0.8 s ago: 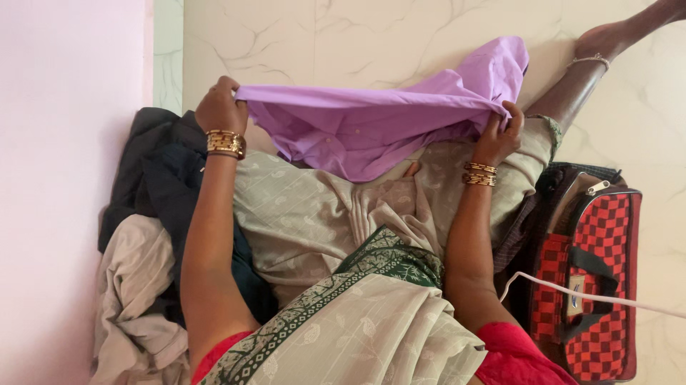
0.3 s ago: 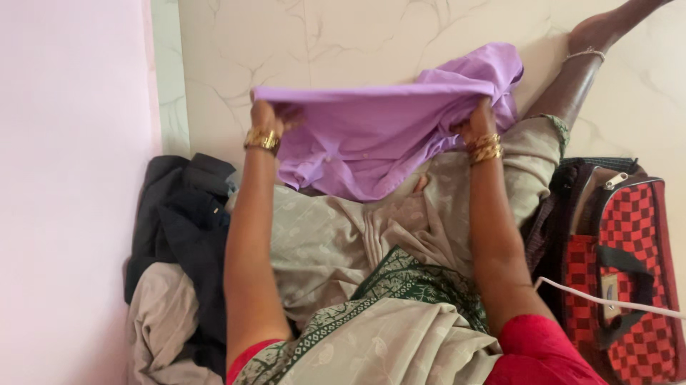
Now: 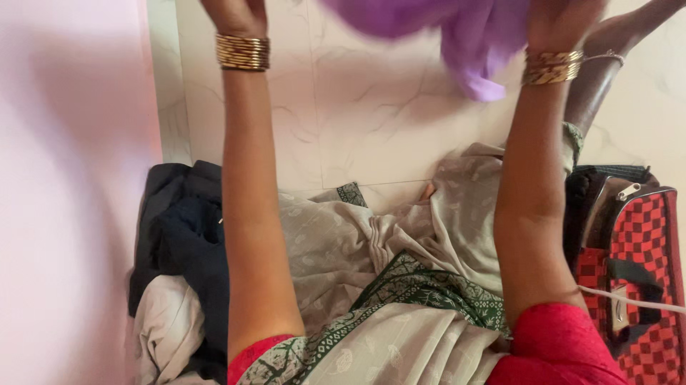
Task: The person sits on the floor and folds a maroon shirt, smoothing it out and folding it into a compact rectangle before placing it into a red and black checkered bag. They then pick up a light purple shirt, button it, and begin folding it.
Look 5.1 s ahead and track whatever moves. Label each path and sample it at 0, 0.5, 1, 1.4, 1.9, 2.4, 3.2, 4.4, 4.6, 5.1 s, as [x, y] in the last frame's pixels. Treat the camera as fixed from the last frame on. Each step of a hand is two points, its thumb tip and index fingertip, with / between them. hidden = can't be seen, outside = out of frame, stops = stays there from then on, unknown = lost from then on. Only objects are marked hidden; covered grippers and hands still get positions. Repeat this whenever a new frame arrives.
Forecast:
light purple shirt: [439, 19] [386, 47] [387, 75] [386, 80] [384, 89] [381, 96] [379, 95] [387, 102] [387, 107] [381, 114]
right hand: [517, 24]/[498, 16] [494, 77]/[485, 70] [464, 123]/[464, 114] [481, 131]/[481, 126] [447, 164]/[449, 157] [451, 168]/[450, 162] [432, 162]/[439, 152] [443, 151]/[461, 132] [443, 153]/[462, 134] [439, 154]/[449, 141]

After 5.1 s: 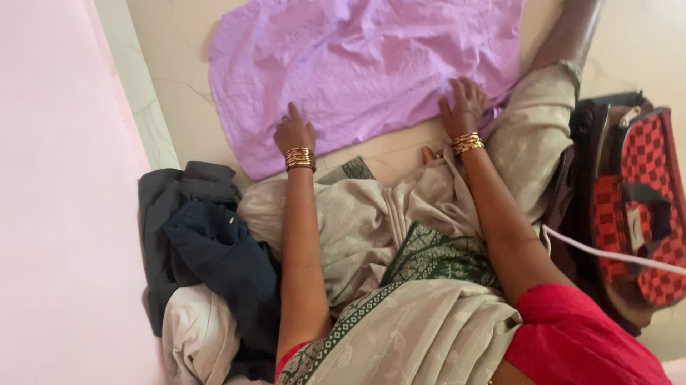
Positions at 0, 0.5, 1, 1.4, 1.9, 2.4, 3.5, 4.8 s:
light purple shirt: [370, 66] [383, 62] [377, 54] [374, 41] [380, 54] [384, 39] [378, 35] [401, 43]
left hand: [311, 124]/[290, 105] [419, 120]/[423, 100] [355, 119]/[356, 111] [258, 122]/[257, 106] [239, 123]/[240, 122] [237, 101]/[217, 103] [241, 124]/[238, 125] [281, 105]/[268, 91]
right hand: [439, 99]/[448, 82] [438, 114]/[439, 109] [493, 81]/[483, 69] [496, 56]/[495, 47] [494, 38]/[502, 29] [404, 42]/[404, 15] [391, 94]/[395, 64] [505, 42]/[506, 34]

